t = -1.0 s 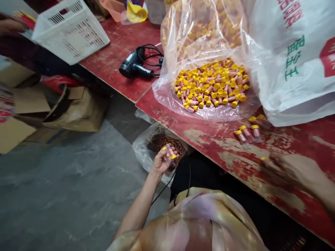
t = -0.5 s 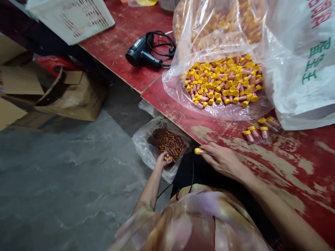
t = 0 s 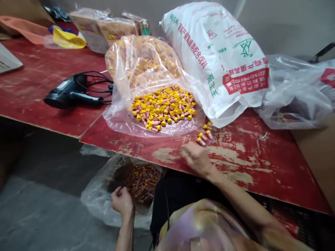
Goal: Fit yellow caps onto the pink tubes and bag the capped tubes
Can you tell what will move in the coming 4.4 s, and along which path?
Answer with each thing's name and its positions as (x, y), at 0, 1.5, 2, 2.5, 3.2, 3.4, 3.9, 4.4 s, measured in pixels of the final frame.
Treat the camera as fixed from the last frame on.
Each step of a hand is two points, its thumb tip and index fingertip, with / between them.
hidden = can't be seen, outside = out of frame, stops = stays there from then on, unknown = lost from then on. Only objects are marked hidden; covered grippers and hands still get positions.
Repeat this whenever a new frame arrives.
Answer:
handful of yellow-capped pink tubes: (204, 138) (203, 151) (202, 151) (200, 149) (201, 154) (200, 152) (203, 151) (198, 154)
yellow-capped pink tube: (207, 128) (207, 128) (206, 134) (209, 150) hidden hidden hidden hidden
yellow-capped pink tube: (210, 125) (210, 125) (210, 125) (210, 125) (208, 128) (209, 127) (209, 145) hidden
left hand: (127, 186)/(126, 184) (199, 157)/(203, 147) (204, 153)/(205, 150) (201, 152)/(203, 142) (205, 154)/(205, 153) (205, 153)/(205, 152) (203, 154)/(205, 140) (203, 153)/(204, 143)
right hand: (183, 152)/(182, 153) (207, 157)/(204, 154) (207, 138)/(208, 138) (212, 152)/(213, 154) (210, 132)/(211, 129) (210, 132)/(210, 129) (208, 148)/(207, 147) (215, 131)/(212, 126)

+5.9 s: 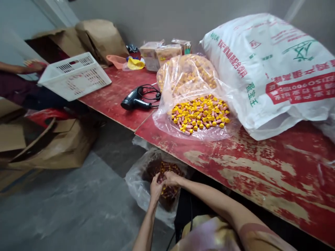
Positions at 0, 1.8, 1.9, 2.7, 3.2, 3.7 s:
yellow-capped pink tube: hidden (224, 153) (224, 154) (240, 155) (236, 157) (240, 163)
clear plastic tube: hidden hidden hidden (252, 157) (248, 158) (244, 165)
left hand: (163, 179)/(162, 172) (224, 154)/(226, 154) (224, 154)/(226, 154) (241, 157)/(234, 152) (236, 159)/(231, 156) (238, 166)/(245, 162)
right hand: (165, 182)/(165, 181) (245, 117)/(246, 110) (247, 118)/(248, 110) (254, 158)/(248, 152) (249, 160)/(248, 157) (242, 163)/(239, 164)

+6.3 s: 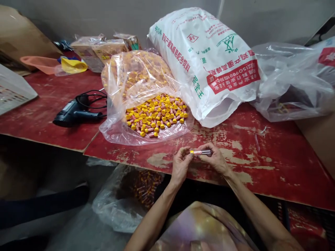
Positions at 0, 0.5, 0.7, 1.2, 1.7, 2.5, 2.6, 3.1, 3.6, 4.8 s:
yellow-capped pink tube: (195, 152) (198, 155) (200, 151) (204, 140) (204, 137) stops
yellow-capped pink tube: hidden hidden hidden hidden (185, 149) (194, 150) (195, 152) (197, 157) hidden hidden
left hand: (193, 154)/(192, 149) (196, 156)/(200, 154) (177, 147)/(181, 143) (160, 132)/(161, 130) (188, 149)/(185, 149) (193, 153)/(190, 150) (193, 155)/(191, 151) (196, 161)/(200, 155) (171, 128)/(170, 126) (187, 149)/(185, 146)
right hand: (199, 155)/(201, 151) (199, 156)/(201, 157) (201, 153)/(204, 155) (212, 128)/(209, 125) unknown

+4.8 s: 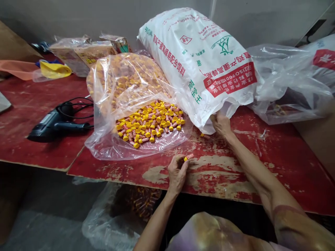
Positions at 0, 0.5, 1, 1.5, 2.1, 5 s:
yellow-capped pink tube: (188, 158) (199, 165) (200, 170) (201, 171) hidden (197, 151)
clear plastic tube: hidden (208, 162) (209, 155) (207, 168) hidden hidden
left hand: (187, 162)/(185, 158) (196, 166)/(193, 160) (197, 168)/(193, 165) (197, 169)/(196, 164) (172, 146)/(171, 144) (185, 160)/(181, 157)
right hand: (212, 118)/(212, 117) (208, 161)/(202, 159) (219, 152)/(219, 150) (205, 170)/(201, 165) (202, 158)/(201, 158) unknown

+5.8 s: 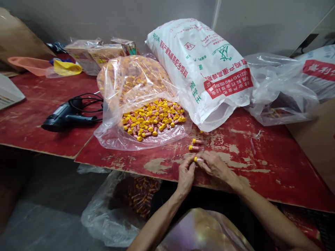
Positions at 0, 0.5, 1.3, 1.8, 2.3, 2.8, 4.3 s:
yellow-capped pink tube: (198, 160) (196, 157) (195, 151) (194, 144) stops
yellow-capped pink tube: hidden hidden (178, 141) (183, 144) (187, 147) (196, 154) (197, 159)
left hand: (196, 162)/(199, 157) (175, 125)/(173, 124) (179, 143)/(175, 141) unknown
right hand: (199, 160)/(196, 159) (197, 158)/(197, 157) (196, 153)/(196, 150) (197, 111)/(199, 109) unknown

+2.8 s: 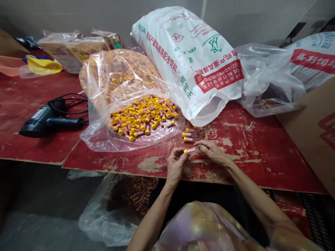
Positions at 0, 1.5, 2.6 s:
left hand: (188, 153)/(184, 150) (173, 156)/(176, 152) (148, 130)/(149, 125)
right hand: (199, 146)/(195, 147) (190, 156)/(194, 158) (187, 156)/(193, 157)

